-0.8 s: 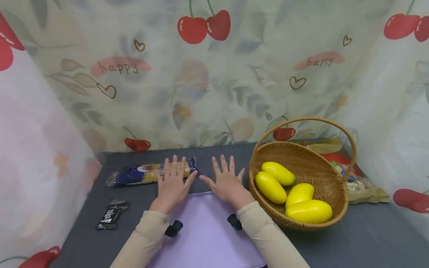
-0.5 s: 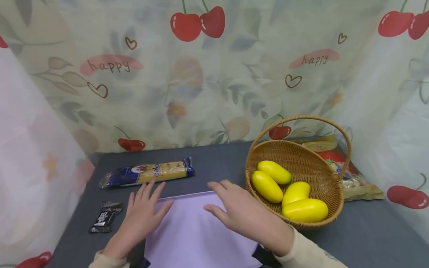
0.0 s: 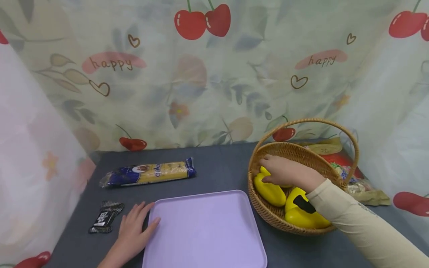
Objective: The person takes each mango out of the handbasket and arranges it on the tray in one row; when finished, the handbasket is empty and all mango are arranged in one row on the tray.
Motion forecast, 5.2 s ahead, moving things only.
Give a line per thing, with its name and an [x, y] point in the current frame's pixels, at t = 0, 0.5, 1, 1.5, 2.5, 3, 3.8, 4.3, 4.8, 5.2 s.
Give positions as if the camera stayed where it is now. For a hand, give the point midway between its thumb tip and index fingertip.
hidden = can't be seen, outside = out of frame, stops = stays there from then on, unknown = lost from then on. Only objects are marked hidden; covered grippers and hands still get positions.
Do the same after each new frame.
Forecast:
yellow mango: [269, 191] [269, 191] [270, 190] [270, 188] [265, 180] [197, 197] [168, 205] [163, 215] [164, 221] [168, 219]
right hand: [259, 175] [254, 178] [255, 178] [260, 174] [262, 169] [199, 185] [170, 200] [164, 217] [168, 231] [170, 225]

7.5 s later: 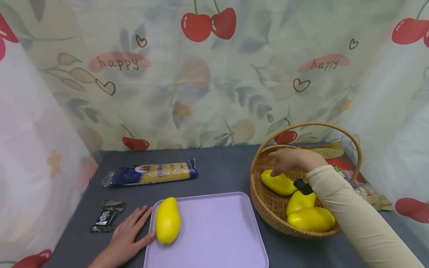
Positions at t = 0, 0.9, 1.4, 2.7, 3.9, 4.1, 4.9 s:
yellow mango: [278, 183] [280, 182] [280, 180] [277, 174] [199, 202] [197, 205] [198, 214]
right hand: [266, 166] [262, 174] [265, 171] [268, 167] [198, 200] [197, 203] [200, 223]

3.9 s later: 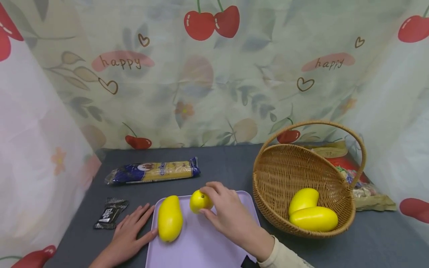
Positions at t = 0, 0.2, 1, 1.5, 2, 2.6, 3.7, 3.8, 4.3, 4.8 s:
yellow mango: [200, 202] [199, 204] [199, 213] [196, 215] stops
right hand: [200, 200] [199, 202] [201, 222] [199, 223] [198, 223] [198, 224] [264, 192] [272, 185] [294, 187] [292, 191]

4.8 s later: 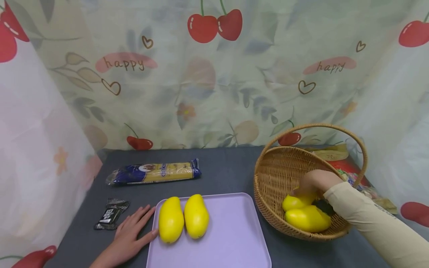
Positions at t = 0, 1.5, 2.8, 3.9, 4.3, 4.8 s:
yellow mango: [298, 200] [293, 187] [291, 174] [238, 217] [229, 222] [225, 214]
right hand: [294, 193] [284, 179] [283, 168] [233, 214] [226, 216] [224, 209]

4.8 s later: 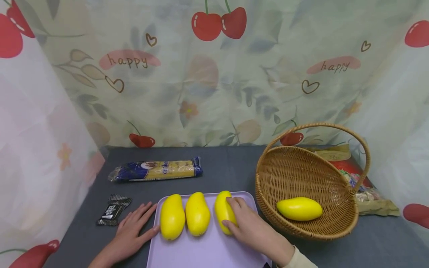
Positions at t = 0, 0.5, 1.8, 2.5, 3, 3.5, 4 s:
right hand: [225, 207] [223, 206] [269, 195] [298, 196] [289, 193] [293, 197] [291, 197]

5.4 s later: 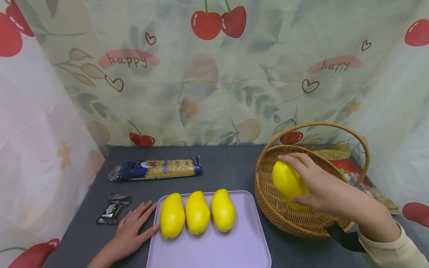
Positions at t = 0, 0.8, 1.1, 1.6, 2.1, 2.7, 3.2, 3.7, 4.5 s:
yellow mango: [290, 184] [256, 214] [251, 225] [247, 232] [250, 235] [245, 213] [243, 206] stops
right hand: [280, 179] [250, 210] [243, 224] [241, 229] [245, 239] [247, 226] [244, 217] stops

